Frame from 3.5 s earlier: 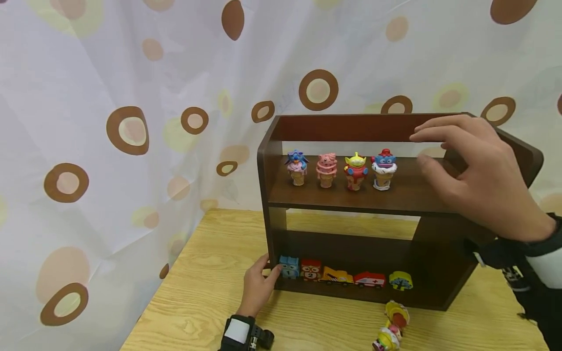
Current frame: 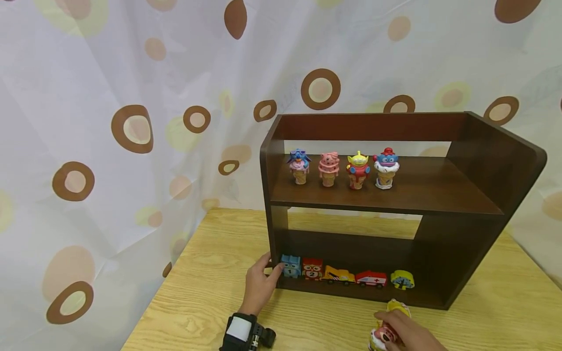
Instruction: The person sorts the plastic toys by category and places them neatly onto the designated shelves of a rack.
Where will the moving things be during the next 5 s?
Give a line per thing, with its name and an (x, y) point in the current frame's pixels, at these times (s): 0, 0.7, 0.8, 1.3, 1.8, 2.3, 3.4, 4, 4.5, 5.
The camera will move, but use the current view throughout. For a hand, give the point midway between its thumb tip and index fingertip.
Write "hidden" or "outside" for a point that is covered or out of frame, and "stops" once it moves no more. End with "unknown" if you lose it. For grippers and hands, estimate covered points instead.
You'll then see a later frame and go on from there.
pink bear ice cream figure: hidden (407, 294) (413, 288) (433, 217) (436, 161) (428, 151) (418, 172) stops

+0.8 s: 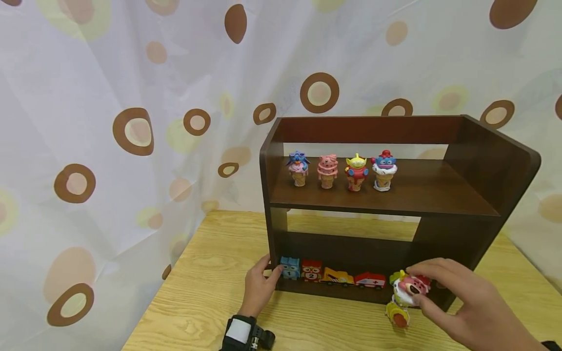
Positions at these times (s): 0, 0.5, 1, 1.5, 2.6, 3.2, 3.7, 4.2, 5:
pink bear ice cream figure: (410, 289) (430, 218) (433, 163) (425, 153) (416, 174) stops
right hand: (410, 283) (435, 209) (434, 155) (432, 141) (422, 164) (424, 160) (449, 155) (424, 217) (404, 291)

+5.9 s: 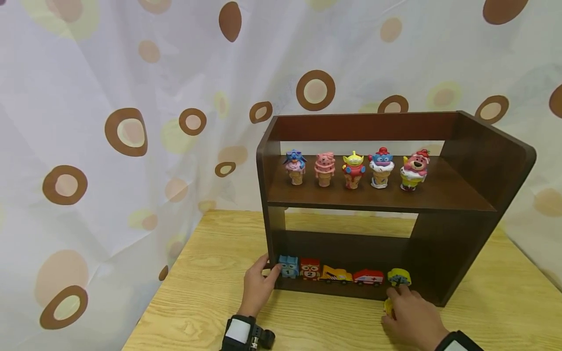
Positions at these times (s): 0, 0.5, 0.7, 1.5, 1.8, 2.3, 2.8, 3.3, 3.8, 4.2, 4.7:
pink and yellow ice cream toy with red topping: (391, 308) (391, 307) (391, 307) (419, 279) (429, 268) (469, 215) (469, 161) (463, 160) (451, 170) (447, 173) (446, 173)
right hand: (386, 301) (388, 303) (388, 302) (407, 265) (418, 255) (460, 206) (468, 156) (463, 153) (449, 164) (443, 167) (447, 168)

